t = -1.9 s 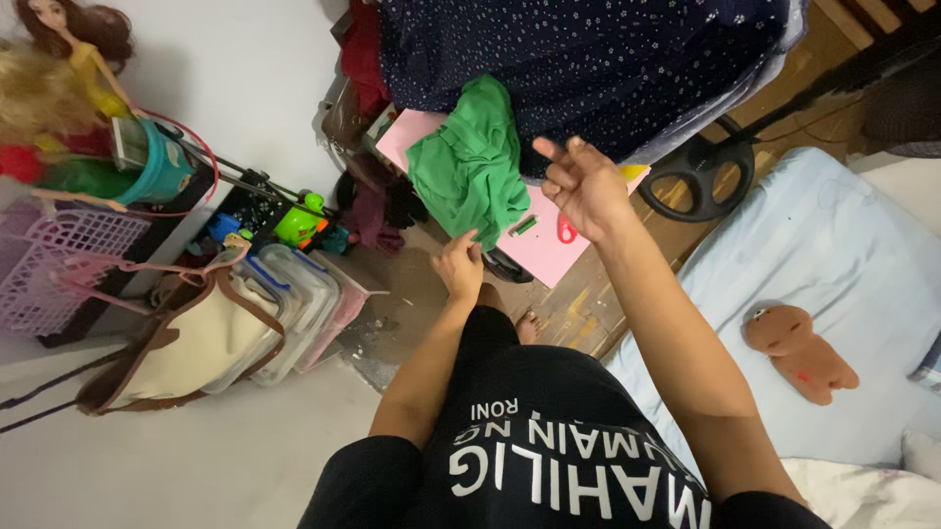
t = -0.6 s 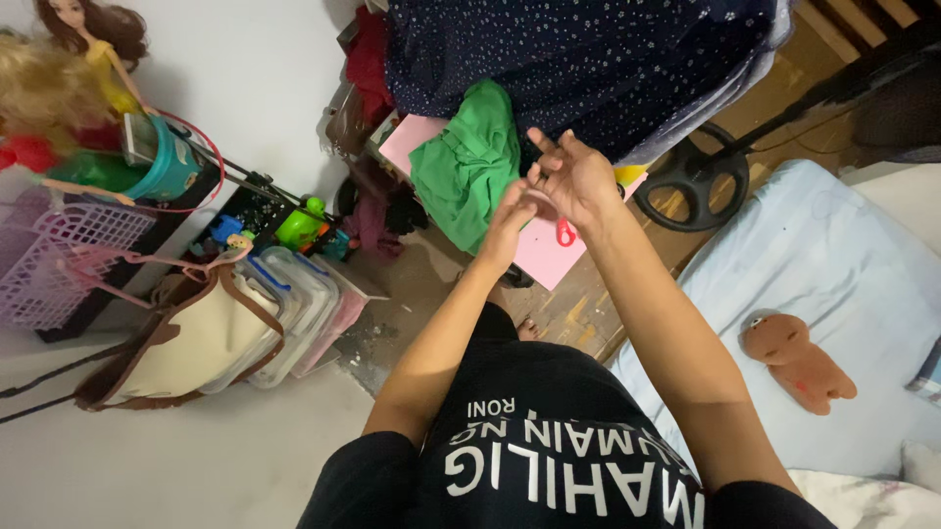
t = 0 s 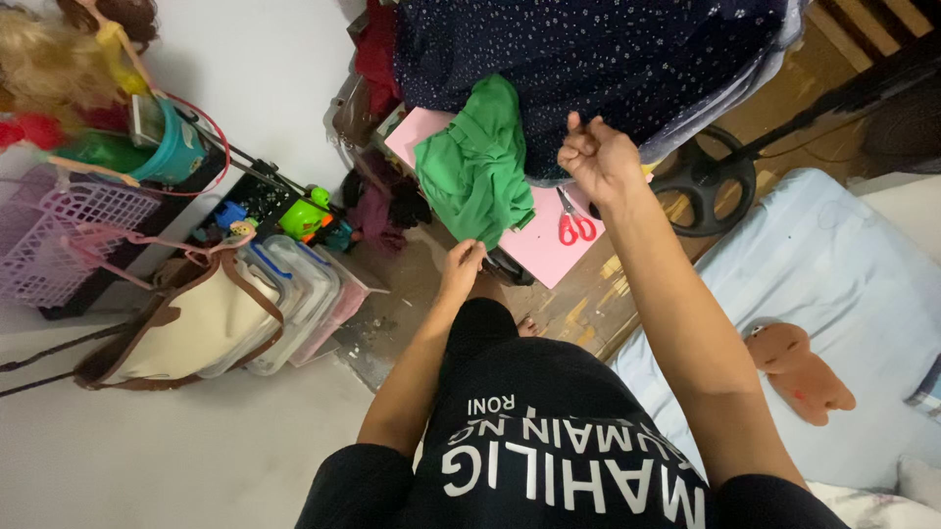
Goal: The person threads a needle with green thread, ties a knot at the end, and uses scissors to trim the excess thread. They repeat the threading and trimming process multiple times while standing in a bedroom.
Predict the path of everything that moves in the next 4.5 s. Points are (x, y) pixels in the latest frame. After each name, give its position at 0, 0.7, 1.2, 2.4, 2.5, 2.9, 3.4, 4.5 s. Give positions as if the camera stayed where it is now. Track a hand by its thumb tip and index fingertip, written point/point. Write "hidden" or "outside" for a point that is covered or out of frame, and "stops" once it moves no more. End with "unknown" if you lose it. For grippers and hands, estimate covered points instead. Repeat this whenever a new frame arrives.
needle with green thread: (582, 128) (583, 132) (588, 127) (603, 134) (618, 130) (682, 107) (734, 75) (677, 8)
left hand: (484, 245)/(485, 253) (467, 258)/(475, 269) (472, 254)/(482, 263) (472, 246)/(471, 250) (472, 246)/(471, 249) (472, 247)/(470, 249) (461, 251)/(460, 251) (454, 175)/(453, 163)
right hand: (593, 118)/(590, 121) (595, 121)/(591, 130) (604, 117)/(596, 123) (604, 129)/(592, 141) (619, 123)/(606, 137) (697, 75)/(681, 90) (738, 30)/(718, 48) (671, 45)/(657, 58)

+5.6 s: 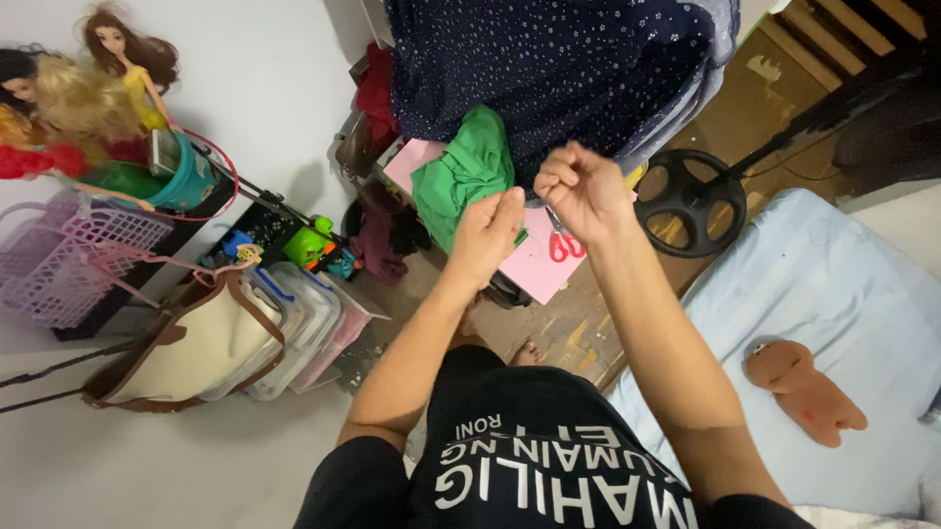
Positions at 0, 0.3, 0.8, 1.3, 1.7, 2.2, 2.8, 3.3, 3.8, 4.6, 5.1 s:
green thread spool: (520, 237) (520, 237) (520, 237) (520, 237) (520, 237) (520, 237) (520, 237) (520, 237) (520, 237) (520, 237) (541, 226)
needle with green thread: (532, 194) (507, 181) (512, 177) (536, 196) (538, 229) (520, 236) (518, 218) (542, 194) hidden hidden hidden
left hand: (519, 192)/(515, 228) (502, 180)/(488, 211) (512, 165)/(494, 192) (518, 182)/(497, 206) (547, 210)/(537, 236) (538, 213)/(532, 245) (539, 191)/(531, 224) (531, 186)/(526, 220) (529, 185)/(532, 212) (485, 262)/(481, 266) (478, 278)/(465, 294)
right hand: (571, 148)/(575, 155) (572, 209)/(577, 213) (513, 192)/(504, 198) (560, 219)/(551, 222) (582, 275)/(586, 271) (566, 261)/(571, 253) (557, 279)/(564, 270) (556, 269)/(576, 273) (553, 226)/(532, 198) (550, 182)/(549, 190) (531, 223)/(558, 221)

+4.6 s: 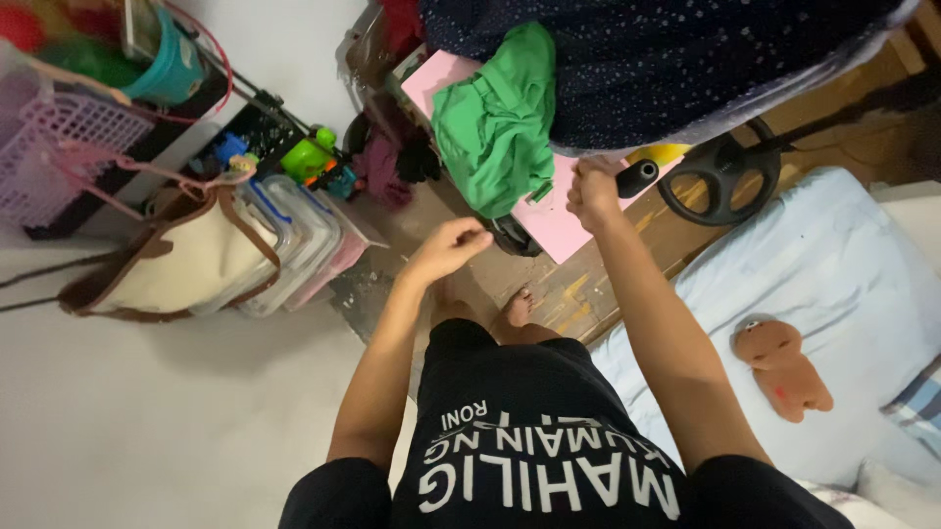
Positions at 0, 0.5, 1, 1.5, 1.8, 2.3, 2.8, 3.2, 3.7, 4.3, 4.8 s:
green thread spool: (540, 191) (555, 200) (599, 193) (568, 228) (581, 225) (624, 222) (599, 226) (576, 229) (530, 148) (572, 183) (585, 195)
left hand: (491, 242)/(486, 244) (480, 256)/(464, 269) (478, 214)/(474, 224) (513, 164)/(518, 185) (512, 152)/(516, 171) (473, 137)/(477, 157) (471, 156)/(466, 175) (525, 209)/(527, 187) (507, 172)/(511, 157) (535, 196)/(551, 191) (545, 208)/(557, 202)
right hand: (577, 158)/(574, 167) (545, 195)/(575, 197) (595, 193)/(605, 193) (537, 243)/(583, 237) (550, 230)/(596, 235) (600, 222)/(641, 235) (565, 258)/(624, 236) (539, 274)/(603, 228) (687, 244)/(654, 248) (594, 243)/(621, 252) (589, 250)/(577, 257)

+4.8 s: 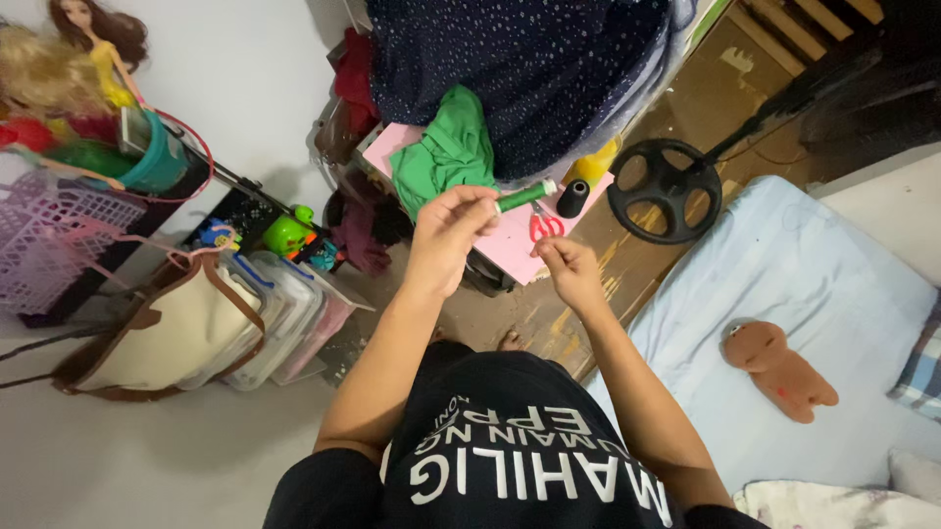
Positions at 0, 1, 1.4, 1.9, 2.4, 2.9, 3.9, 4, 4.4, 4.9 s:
green thread spool: (523, 195) (448, 98) (478, 86) (499, 135) (500, 188) (560, 217) (579, 157) (575, 154) (566, 161) (559, 178)
left hand: (482, 203)/(493, 197) (432, 112)/(438, 107) (449, 94)/(460, 97) (465, 123)/(482, 137) (470, 162)/(483, 181) (496, 179)/(514, 173) (551, 159)/(557, 150) (546, 155)/(550, 147) (536, 165)/(543, 154) (535, 191)/(539, 169)
right hand: (540, 245)/(533, 254) (577, 235)/(569, 246) (542, 252)/(553, 254) (501, 193)/(518, 177) (510, 212)/(511, 184) (574, 229)/(571, 215) (519, 242)/(511, 249) (524, 248)/(518, 256) (559, 246)/(569, 215) (600, 204)/(593, 217)

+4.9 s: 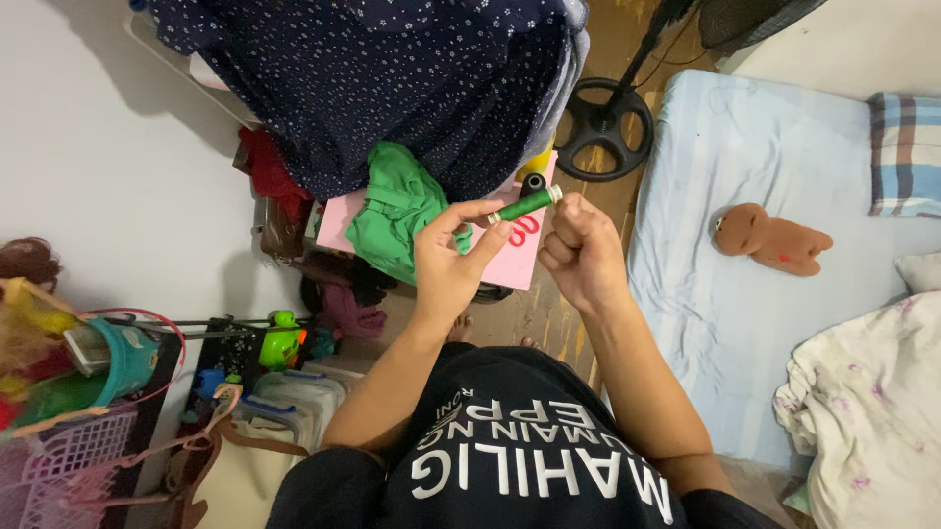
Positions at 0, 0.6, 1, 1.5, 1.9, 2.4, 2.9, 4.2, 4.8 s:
green thread spool: (525, 206) (489, 192) (512, 189) (520, 191) (532, 250) (517, 235) (519, 234) (496, 236) (525, 240)
left hand: (510, 228)/(503, 206) (467, 209)/(467, 192) (484, 206)/(486, 191) (488, 204)/(495, 195) (508, 229)/(521, 242) (495, 221)/(499, 225) (504, 237)/(499, 239) (486, 228)/(488, 238) (506, 244)/(506, 242)
right hand: (572, 205)/(571, 219) (574, 200)/(551, 208) (547, 221)/(542, 198) (529, 250)/(521, 253) (553, 217)/(544, 226) (540, 250)/(529, 258) (546, 245)/(535, 253) (513, 273)/(506, 285) (539, 287)/(526, 294)

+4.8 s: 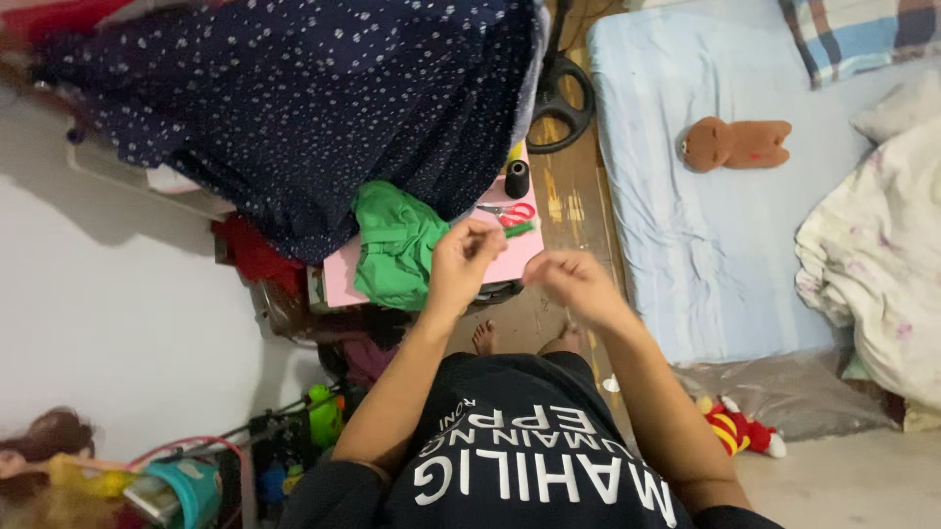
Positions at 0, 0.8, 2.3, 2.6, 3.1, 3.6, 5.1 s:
green thread spool: (516, 231) (607, 260) (525, 187) (516, 164) (530, 155) (589, 188) (676, 209)
left hand: (500, 240)/(499, 238) (588, 273)/(586, 270) (507, 202)/(526, 209) (497, 178)/(519, 184) (509, 165)/(528, 171) (566, 197)/(589, 207) (607, 259)/(603, 272)
right hand: (543, 271)/(532, 282) (618, 323)/(606, 331) (597, 257)/(584, 234) (596, 235)/(586, 221) (580, 275)/(583, 275) (643, 242)/(647, 225) (658, 210)/(645, 211)

